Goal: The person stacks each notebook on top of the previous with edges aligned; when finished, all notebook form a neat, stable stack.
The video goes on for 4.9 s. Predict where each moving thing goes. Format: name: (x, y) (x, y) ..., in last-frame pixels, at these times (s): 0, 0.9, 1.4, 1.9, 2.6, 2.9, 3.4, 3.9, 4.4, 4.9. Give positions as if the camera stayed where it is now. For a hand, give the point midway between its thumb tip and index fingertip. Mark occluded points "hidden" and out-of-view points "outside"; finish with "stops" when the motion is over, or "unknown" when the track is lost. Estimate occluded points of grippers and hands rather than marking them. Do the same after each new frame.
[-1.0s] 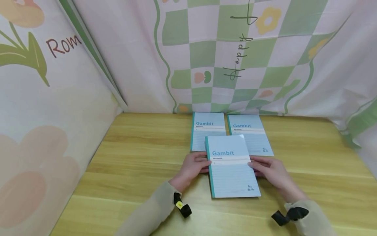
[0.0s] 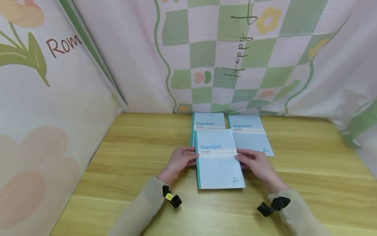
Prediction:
light blue Gambit notebook: (219, 157) (210, 136) (210, 130) stops
left hand: (205, 151) (200, 133) (200, 127) (201, 128) (201, 129) (201, 129) (200, 121) (216, 130) (236, 149) (245, 155)
right hand: (243, 152) (235, 134) (234, 130) (233, 131) (233, 132) (233, 132) (240, 127) (257, 130) (274, 137) (280, 142)

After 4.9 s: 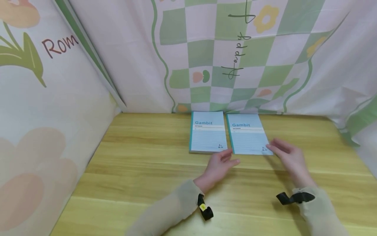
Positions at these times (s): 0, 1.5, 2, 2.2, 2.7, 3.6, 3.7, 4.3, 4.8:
light blue Gambit notebook: (249, 134) (251, 140) (252, 145) (252, 145) (250, 146) (251, 143) (250, 141) (245, 139) (237, 137)
left hand: (244, 154) (244, 158) (243, 161) (242, 160) (249, 161) (248, 157) (247, 156) (239, 154) (228, 153)
right hand: (279, 141) (281, 149) (283, 154) (283, 154) (284, 155) (281, 156) (280, 157) (272, 153) (263, 150)

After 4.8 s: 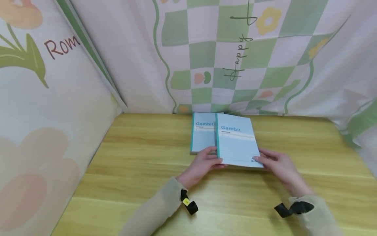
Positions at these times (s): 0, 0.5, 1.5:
light blue Gambit notebook: (238, 139) (231, 138) (213, 128)
left hand: (229, 154) (220, 152) (203, 142)
right hand: (264, 152) (257, 149) (237, 138)

